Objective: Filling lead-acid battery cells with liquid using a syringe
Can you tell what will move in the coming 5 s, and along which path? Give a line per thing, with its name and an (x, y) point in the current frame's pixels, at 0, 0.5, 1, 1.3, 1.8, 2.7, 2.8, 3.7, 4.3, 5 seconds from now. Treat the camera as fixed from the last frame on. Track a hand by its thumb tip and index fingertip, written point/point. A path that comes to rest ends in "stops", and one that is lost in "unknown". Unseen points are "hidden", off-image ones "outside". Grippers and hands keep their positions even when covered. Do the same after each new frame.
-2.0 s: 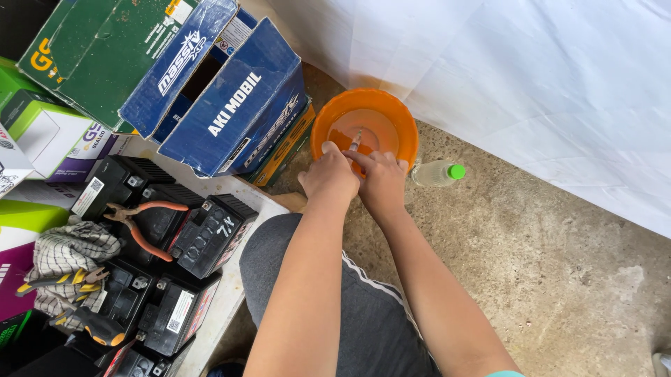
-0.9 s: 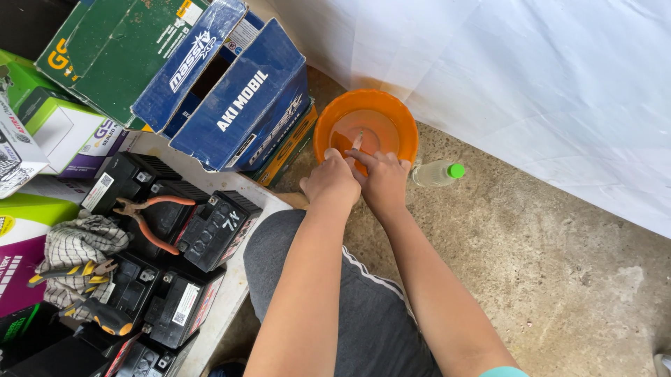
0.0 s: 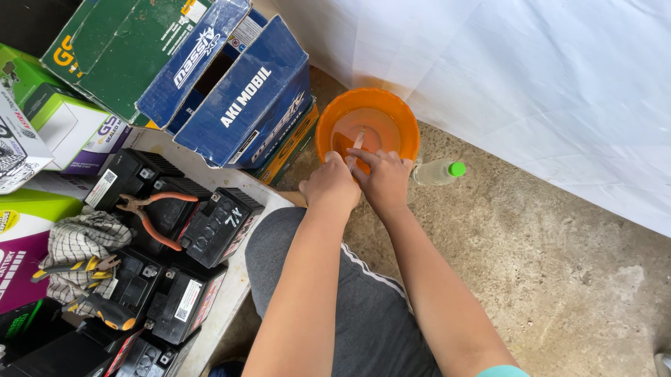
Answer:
large clear syringe with green needle hub: (355, 149) (355, 150) (354, 152) (354, 152) (354, 152) (355, 154) (355, 154) (395, 162) (272, 235) outside
left hand: (342, 182)/(333, 167) (342, 186)/(333, 171) (342, 188)/(331, 173) (344, 187)/(332, 174) (341, 189)/(331, 175) (344, 189)/(331, 173) (343, 188)/(331, 171) (348, 217)/(339, 192) (185, 287)/(183, 271) outside
right hand: (352, 166)/(352, 153) (351, 166)/(352, 155) (351, 165)/(352, 153) (351, 165)/(352, 153) (352, 164)/(352, 153) (353, 166)/(354, 154) (355, 164)/(356, 155) (384, 165)/(384, 152) (261, 245)/(254, 230) outside

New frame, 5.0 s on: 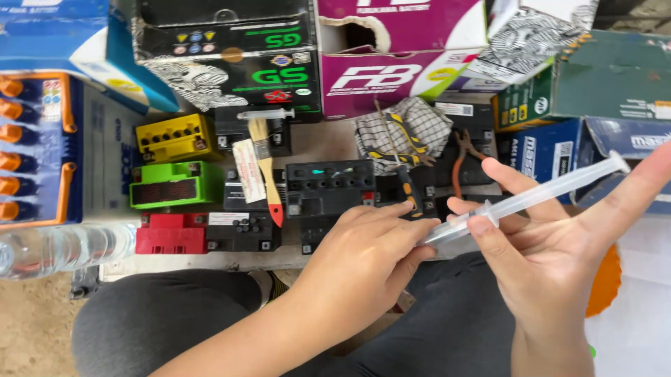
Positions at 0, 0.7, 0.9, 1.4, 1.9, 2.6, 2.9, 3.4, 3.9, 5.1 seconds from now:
large clear syringe with green needle hub: (498, 209) (425, 125) (413, 131) (398, 140) (399, 152) (395, 152) (394, 153) (397, 154) (400, 156) (433, 155)
left hand: (428, 253)/(435, 225) (273, 216)/(283, 132) (289, 229)/(292, 141) (293, 225)/(301, 155) stops
right hand: (484, 208)/(651, 161) (429, 117)/(504, 68) (410, 124)/(422, 116) (404, 138)/(464, 84) (395, 145)/(405, 144) (391, 143)/(400, 137) (390, 144)/(400, 134) (392, 145)/(402, 138) (395, 145)/(404, 139) (442, 146)/(456, 132)

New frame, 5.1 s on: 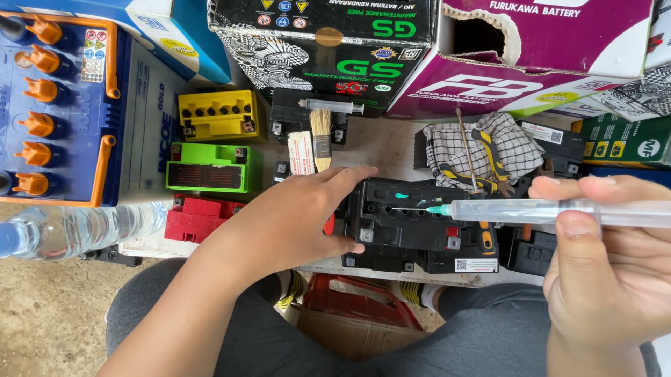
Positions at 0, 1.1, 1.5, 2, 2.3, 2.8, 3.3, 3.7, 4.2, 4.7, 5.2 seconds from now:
large clear syringe with green needle hub: (556, 213) (539, 218) (538, 218) (539, 219) (550, 220) (568, 223) (556, 220) stops
right hand: (573, 205)/(596, 193) (541, 209)/(573, 195) (540, 210)/(574, 197) (541, 212)/(573, 198) (563, 212)/(604, 202) (597, 216)/(619, 214) (561, 211)/(586, 212) (557, 214)/(589, 206) (556, 218)/(593, 200) (557, 219)/(589, 198) (556, 220)/(588, 197)

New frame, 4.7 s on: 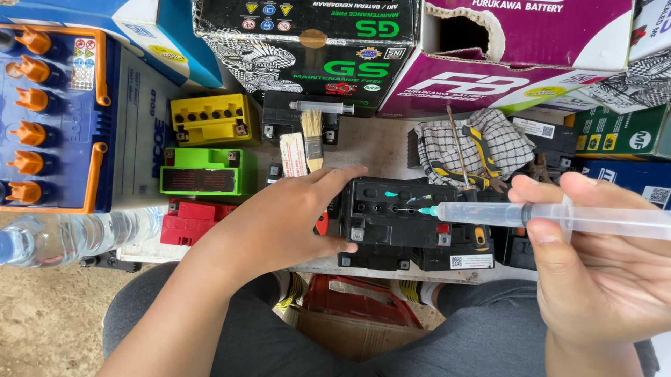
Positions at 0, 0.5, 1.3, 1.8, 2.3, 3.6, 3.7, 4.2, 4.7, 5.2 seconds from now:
large clear syringe with green needle hub: (543, 216) (543, 216) (541, 219) (541, 219) (543, 216) (560, 215) (559, 216) (555, 221) stops
right hand: (544, 212)/(575, 190) (543, 213)/(574, 189) (540, 210)/(568, 194) (539, 211)/(567, 195) (547, 209)/(573, 192) (559, 207)/(585, 199) (556, 208)/(591, 196) (554, 216)/(596, 200) (553, 217)/(590, 201) (554, 218)/(583, 204)

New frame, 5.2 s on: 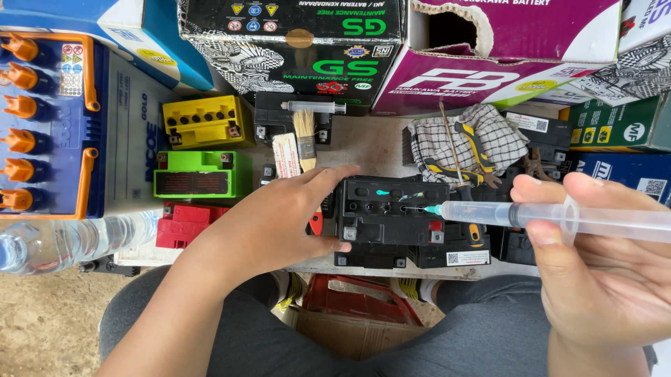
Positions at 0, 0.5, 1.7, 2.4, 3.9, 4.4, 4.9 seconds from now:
right hand: (544, 213)/(573, 198) (542, 212)/(576, 193) (538, 213)/(580, 189) (534, 214)/(576, 187) (534, 214)/(575, 190) (533, 216)/(575, 192) (538, 220)/outside

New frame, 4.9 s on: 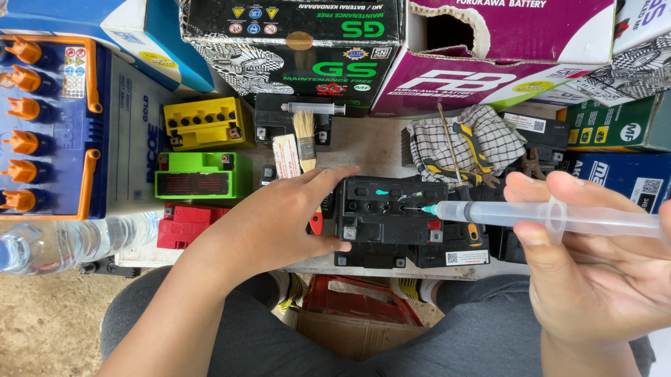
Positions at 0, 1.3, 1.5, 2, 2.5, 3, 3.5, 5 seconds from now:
large clear syringe with green needle hub: (537, 215) (535, 216) (535, 216) (533, 216) (528, 216) (527, 216) (524, 217) (515, 213)
right hand: (534, 218)/(669, 197) (532, 222)/(646, 206) (533, 223)/(646, 210) (532, 220)/(635, 212) (527, 220)/(624, 215) (527, 221)/(619, 216) (524, 218)/(617, 216) (524, 207)/(589, 198)

